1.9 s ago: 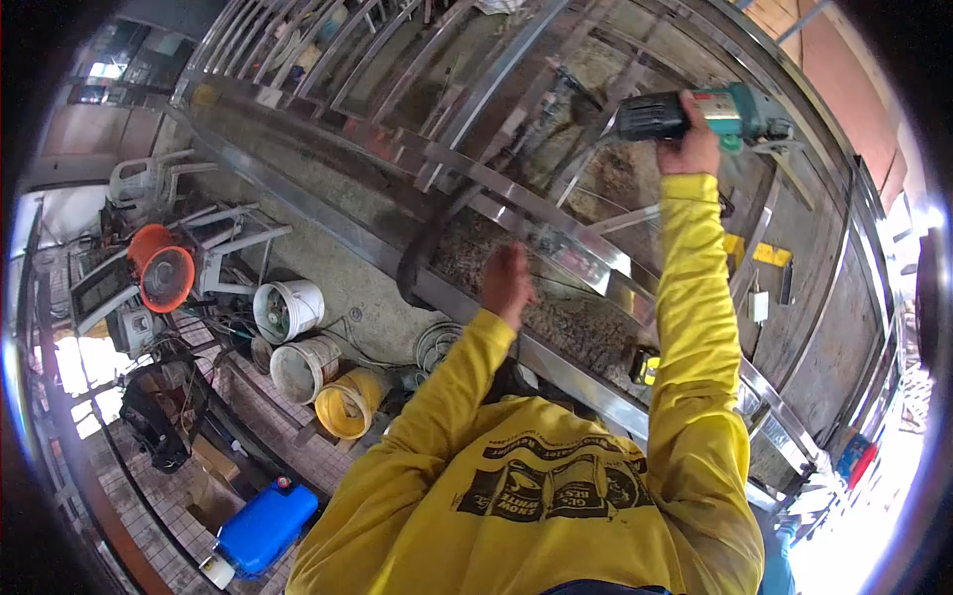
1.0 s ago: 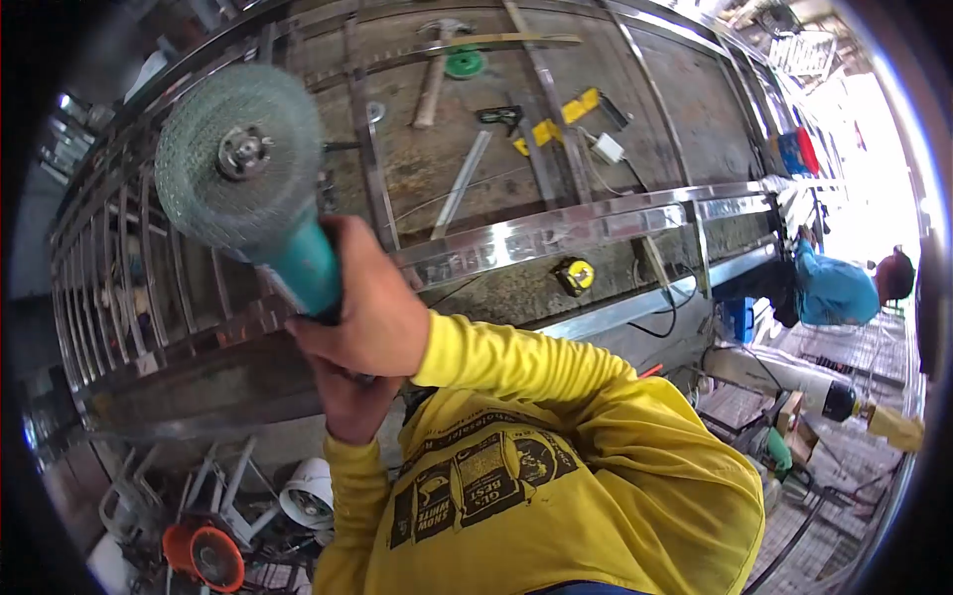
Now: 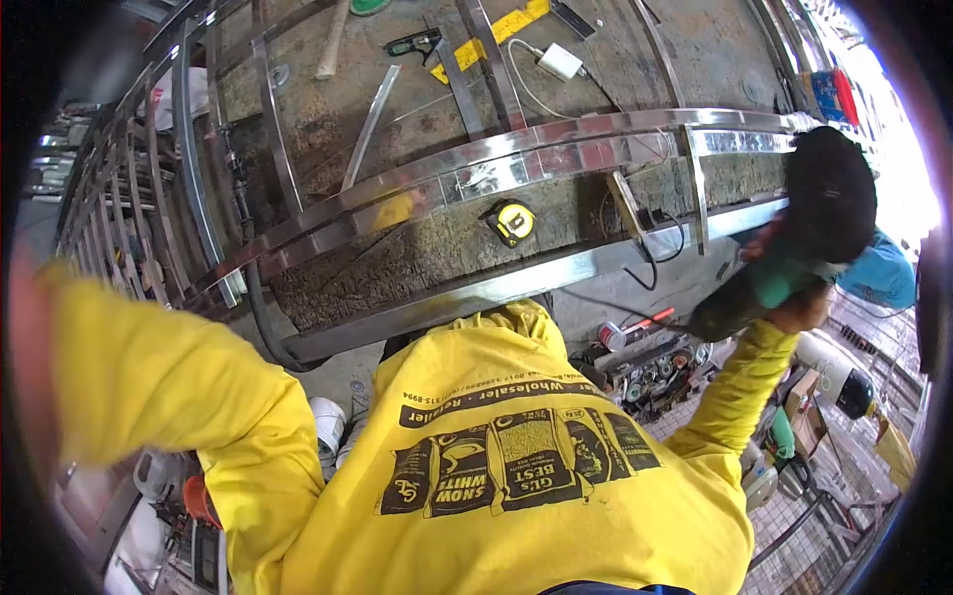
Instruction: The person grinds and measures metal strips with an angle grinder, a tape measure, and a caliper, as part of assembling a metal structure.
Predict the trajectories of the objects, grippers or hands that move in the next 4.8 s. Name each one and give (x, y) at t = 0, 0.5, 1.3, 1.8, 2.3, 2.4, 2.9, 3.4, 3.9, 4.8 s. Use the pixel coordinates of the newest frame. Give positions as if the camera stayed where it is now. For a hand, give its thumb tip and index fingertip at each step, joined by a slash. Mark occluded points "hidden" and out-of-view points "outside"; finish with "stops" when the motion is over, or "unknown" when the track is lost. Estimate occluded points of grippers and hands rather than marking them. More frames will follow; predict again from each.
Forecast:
green angle grinder: (786, 260) (633, 223) (612, 215) (610, 217) (610, 218) (610, 219) (612, 217) (610, 206) (610, 200) (622, 210)
long stainless steel tube: (462, 158) (486, 172) (485, 196) (486, 199) (489, 201) (490, 201) (491, 202) (495, 202) (498, 204) (504, 206)
right hand: (825, 287)/(779, 211) (664, 197)/(622, 200) (633, 190)/(611, 176) (627, 186)/(609, 177) (622, 188)/(608, 177) (623, 189)/(610, 178) (624, 190)/(613, 181) (621, 183)/(613, 172) (619, 173)/(612, 168) (626, 207)/(625, 184)

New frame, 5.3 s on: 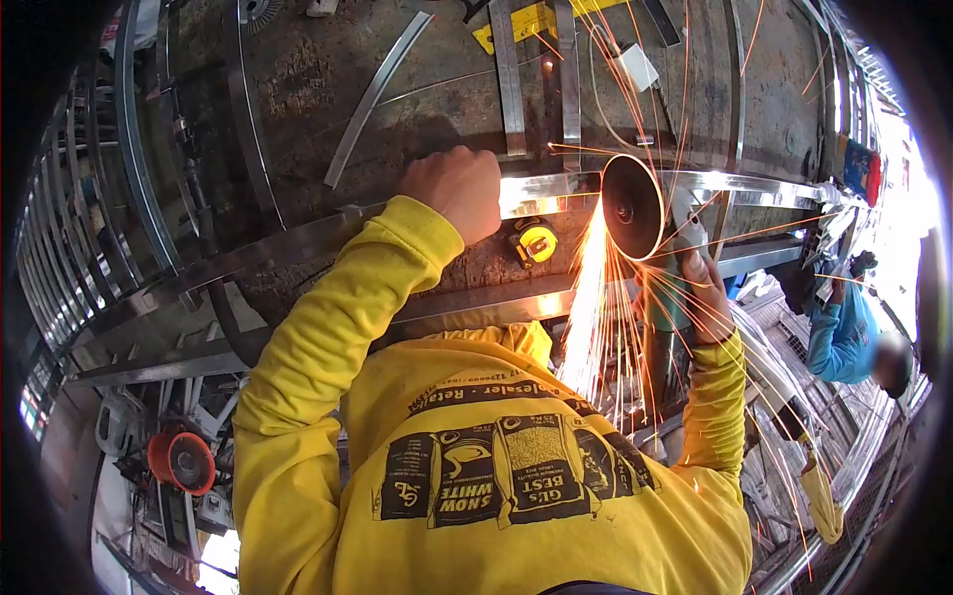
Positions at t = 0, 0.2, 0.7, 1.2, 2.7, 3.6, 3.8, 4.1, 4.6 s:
green angle grinder: (663, 269) (662, 269) (664, 266) (664, 267) (663, 265) (692, 288) (673, 289) (653, 288) (650, 282)
long stainless steel tube: (509, 189) (509, 188) (510, 187) (510, 188) (511, 187) (523, 162) (523, 169) stops
left hand: (482, 200)/(473, 184) (482, 201)/(472, 188) (480, 196)/(471, 188) (480, 199)/(471, 185) (476, 197)/(471, 186) (482, 192)/(501, 153) (481, 189)/(499, 142) (478, 194)/(495, 149) (486, 176)/(485, 169)
right hand: (695, 253)/(671, 237) (686, 260)/(667, 238) (687, 248)/(670, 226) (683, 257)/(662, 238) (689, 242)/(658, 228) (731, 299)/(687, 255) (719, 293)/(667, 262) (687, 287)/(667, 244) (684, 283)/(665, 231)

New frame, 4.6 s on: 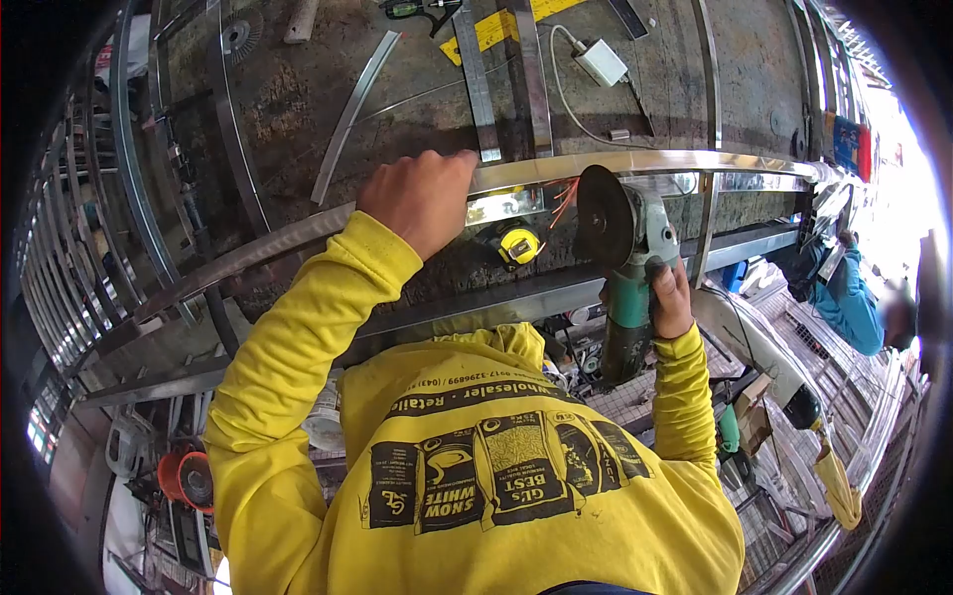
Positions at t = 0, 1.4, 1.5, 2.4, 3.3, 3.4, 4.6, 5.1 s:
green angle grinder: (628, 272) (634, 267) (635, 266) (638, 260) (636, 255) (634, 254) (635, 245) (662, 256)
left hand: (455, 182)/(454, 175) (448, 191)/(457, 163) (448, 190)/(457, 162) (450, 188)/(451, 174) (449, 183)/(450, 175) (450, 184)/(451, 176) (448, 189)/(451, 180) (461, 203)/(455, 179)
right hand: (661, 269)/(643, 221) (662, 255)/(643, 224) (664, 255)/(643, 225) (663, 249)/(646, 224) (661, 246)/(637, 226) (661, 242)/(635, 225) (668, 226)/(638, 209) (717, 257)/(653, 233)

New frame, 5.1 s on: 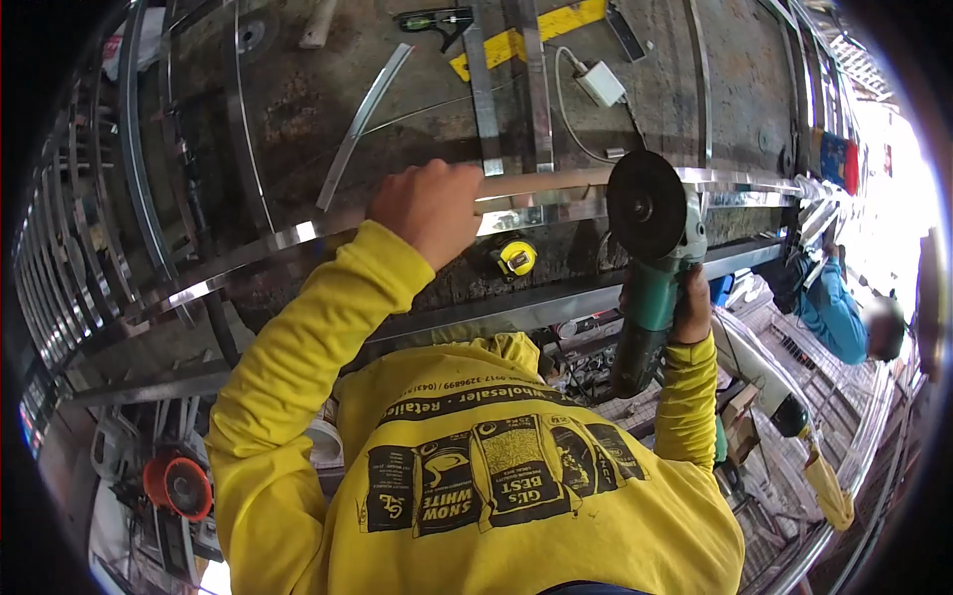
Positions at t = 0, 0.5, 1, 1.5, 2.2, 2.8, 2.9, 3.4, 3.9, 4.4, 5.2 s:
green angle grinder: (655, 268) (627, 282) (621, 277) (624, 269) (626, 262) (631, 256) (632, 256) (631, 255) (631, 252) (655, 254) (624, 271)
long stainless steel tube: (493, 186) (489, 185) (487, 187) (487, 189) (488, 192) (489, 192) (489, 192) (489, 190) (490, 190) (482, 192) (484, 163)
left hand: (468, 214)/(463, 191) (455, 184)/(458, 176) (457, 185)/(458, 178) (456, 202)/(458, 175) (453, 197)/(458, 180) (453, 193)/(457, 179) (453, 194)/(457, 180) (453, 191)/(457, 178) (453, 190)/(456, 179) (463, 226)/(454, 218) (456, 176)/(450, 158)
right hand: (707, 268)/(647, 247) (663, 282)/(638, 242) (652, 271)/(638, 231) (653, 261)/(634, 226) (654, 255)/(633, 227) (660, 251)/(645, 220) (658, 252)/(643, 224) (658, 248)/(640, 224) (661, 242)/(640, 220) (709, 258)/(636, 233) (658, 278)/(639, 229)

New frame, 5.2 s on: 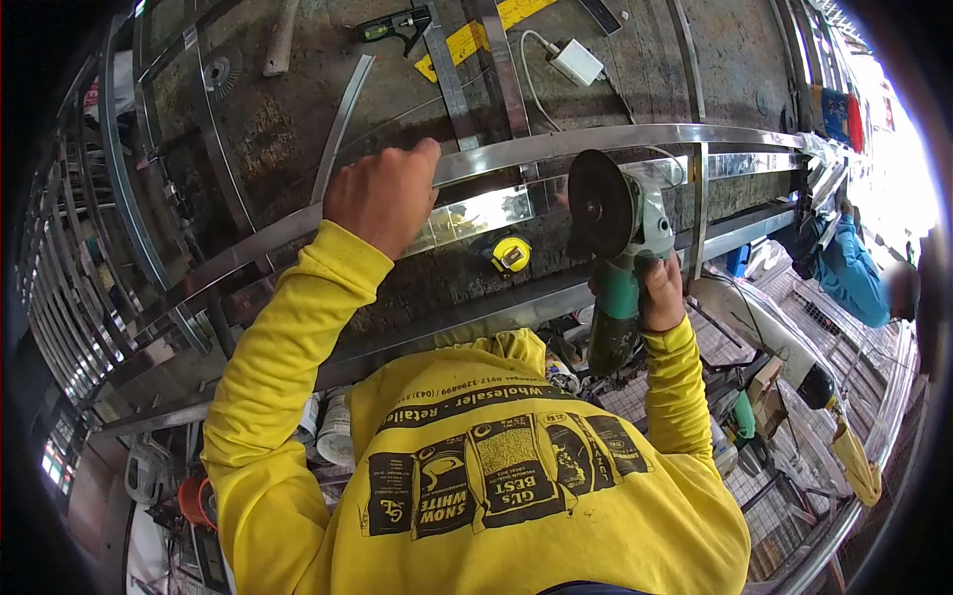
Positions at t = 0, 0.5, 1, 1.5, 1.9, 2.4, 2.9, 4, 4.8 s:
green angle grinder: (618, 259) (614, 255) (609, 251) (617, 249) (619, 244) (616, 244) (614, 239) (616, 232) (617, 229)

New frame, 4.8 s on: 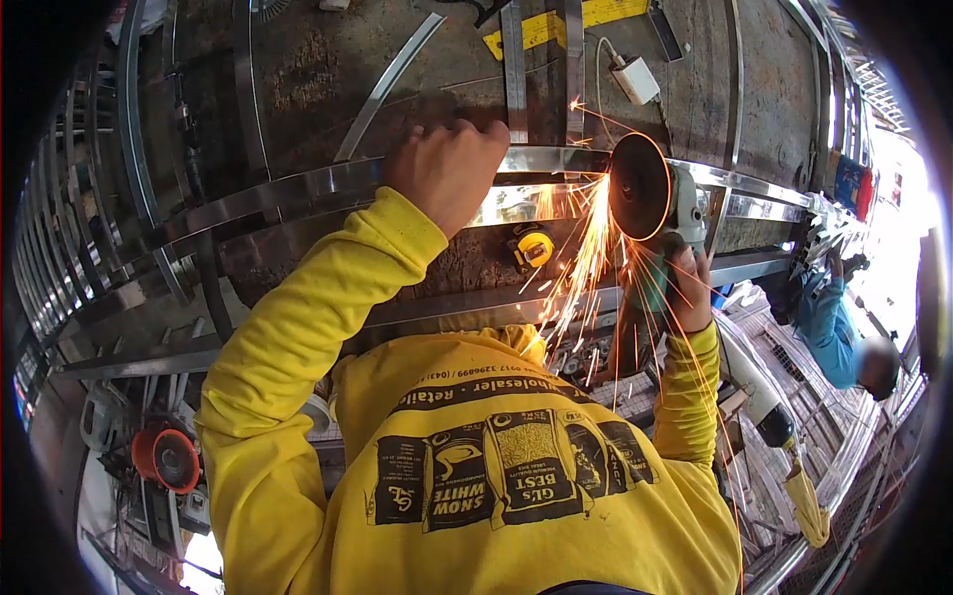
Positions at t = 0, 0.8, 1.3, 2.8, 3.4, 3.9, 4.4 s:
green angle grinder: (651, 248) (652, 246) (657, 262) (590, 400) (573, 385) (576, 381) (581, 378)
long stainless steel tube: (514, 159) (514, 159) (356, 183) (470, 300) (482, 307) (476, 301) (475, 297)
left hand: (473, 150)/(475, 141) (472, 152)/(475, 140) (446, 160)/(449, 145) (548, 329)/(548, 285) (555, 327)/(549, 297) stops
right hand: (675, 248)/(663, 220) (680, 247)/(664, 216) (701, 270)/(666, 230) (612, 413)/(605, 370) (592, 395)/(591, 354) (588, 388)/(595, 349) (591, 385)/(601, 347)

